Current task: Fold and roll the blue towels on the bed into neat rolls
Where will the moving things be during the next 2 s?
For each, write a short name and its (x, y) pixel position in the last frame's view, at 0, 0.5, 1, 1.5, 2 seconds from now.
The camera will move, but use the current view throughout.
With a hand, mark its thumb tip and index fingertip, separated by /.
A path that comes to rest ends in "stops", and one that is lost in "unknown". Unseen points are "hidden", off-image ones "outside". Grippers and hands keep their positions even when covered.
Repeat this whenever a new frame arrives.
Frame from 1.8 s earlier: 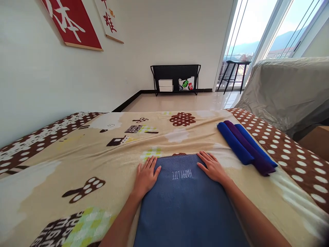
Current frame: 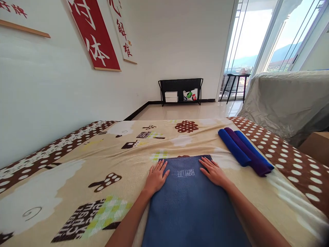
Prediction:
left hand: (169, 172)/(168, 163) (183, 176)/(185, 164) (171, 166)/(168, 158) outside/(185, 226) unknown
right hand: (201, 170)/(198, 161) (188, 174)/(184, 164) (202, 163)/(201, 155) outside/(203, 224) outside

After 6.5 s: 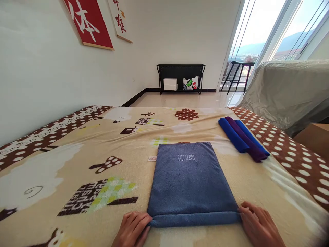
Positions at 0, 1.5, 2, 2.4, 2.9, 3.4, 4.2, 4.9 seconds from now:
gray-blue HAPPY LIFE towel: (190, 183) (191, 189) (193, 187) (193, 189) (192, 188) stops
left hand: (144, 227)/(153, 223) (148, 228)/(150, 219) (161, 231)/(169, 218) (185, 232)/(195, 224) (166, 228)/(177, 215) (153, 224)/(162, 210) (187, 223)/(194, 206) unknown
right hand: (245, 218)/(240, 212) (242, 221)/(239, 214) (226, 237)/(215, 218) (214, 228)/(201, 219) (229, 225)/(215, 212) (231, 222)/(223, 207) (198, 219)/(192, 204) (242, 222)/(238, 209)

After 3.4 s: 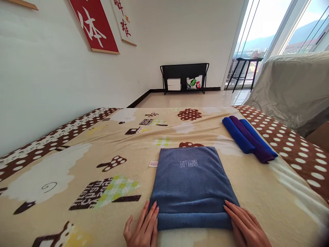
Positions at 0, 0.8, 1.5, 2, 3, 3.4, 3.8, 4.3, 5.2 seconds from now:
gray-blue HAPPY LIFE towel: (192, 188) (193, 189) (192, 190) (192, 188) (192, 189) (192, 183) (193, 196) (193, 194) (194, 192)
left hand: (154, 222)/(163, 208) (187, 222)/(195, 206) unknown
right hand: (233, 224)/(224, 208) (199, 219)/(192, 204) (245, 225)/(241, 211) (239, 213)/(239, 207) (239, 228)/(232, 216) (237, 210)/(229, 203) (244, 223)/(235, 214) (224, 225)/(222, 204) (220, 220)/(217, 202)

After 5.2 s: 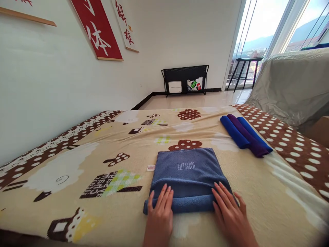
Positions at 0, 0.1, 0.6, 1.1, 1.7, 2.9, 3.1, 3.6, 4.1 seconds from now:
left hand: (168, 206)/(178, 190) (185, 209)/(194, 191) (157, 206)/(162, 192) (168, 203)/(171, 189) (178, 198)/(179, 184) (168, 194)/(170, 180) (155, 194)/(159, 184) (162, 188)/(163, 177) (162, 154)/(163, 152)
right hand: (213, 205)/(210, 190) (203, 206)/(197, 193) (222, 205)/(221, 190) (211, 205)/(211, 188) (206, 197)/(206, 182) (208, 189)/(204, 176) (218, 189)/(215, 176) (206, 186)/(203, 175) (207, 150)/(208, 147)

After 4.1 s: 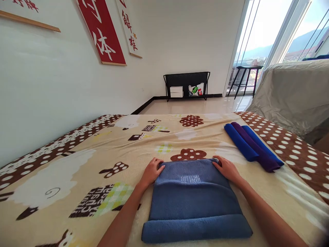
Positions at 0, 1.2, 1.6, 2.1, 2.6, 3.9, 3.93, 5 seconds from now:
gray-blue HAPPY LIFE towel: (193, 201) (193, 194) (193, 192) (191, 190) (193, 199) (194, 214) (194, 213) (194, 209)
left hand: (164, 166)/(165, 163) (162, 163)/(163, 163) (162, 160)/(162, 159) (179, 180)/(183, 166) (155, 196)/(164, 182) outside/(192, 232) (179, 246)/(186, 229) (191, 229)/(194, 209)
right hand: (213, 163)/(214, 159) (215, 158)/(215, 158) (215, 156)/(215, 156) (195, 182)/(190, 166) (224, 188)/(218, 172) outside/(204, 229) outside/(209, 226) (202, 228)/(195, 210)

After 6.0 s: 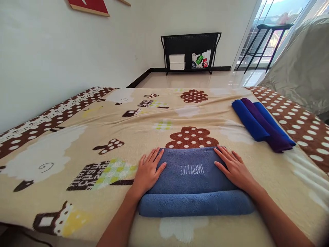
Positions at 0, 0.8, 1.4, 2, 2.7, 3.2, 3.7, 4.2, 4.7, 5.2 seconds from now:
gray-blue HAPPY LIFE towel: (194, 184) (193, 183) (194, 195) (193, 190) (193, 187) (193, 187) (192, 200) (193, 192) (192, 192) (195, 190)
left hand: (164, 164)/(164, 151) (153, 220)/(163, 207) (149, 214)/(161, 211) (179, 211)/(181, 191) (165, 191)/(166, 174) (147, 210)/(158, 197) (142, 205)/(154, 200) (187, 206)/(188, 184) (155, 198)/(157, 184) (148, 198)/(157, 186)
right hand: (217, 165)/(214, 150) (245, 221)/(232, 205) (242, 214)/(233, 211) (216, 210)/(211, 189) (219, 195)/(217, 176) (242, 210)/(233, 194) (240, 207)/(234, 202) (206, 205)/(204, 182) (228, 207)/(227, 186) (239, 199)/(230, 185)

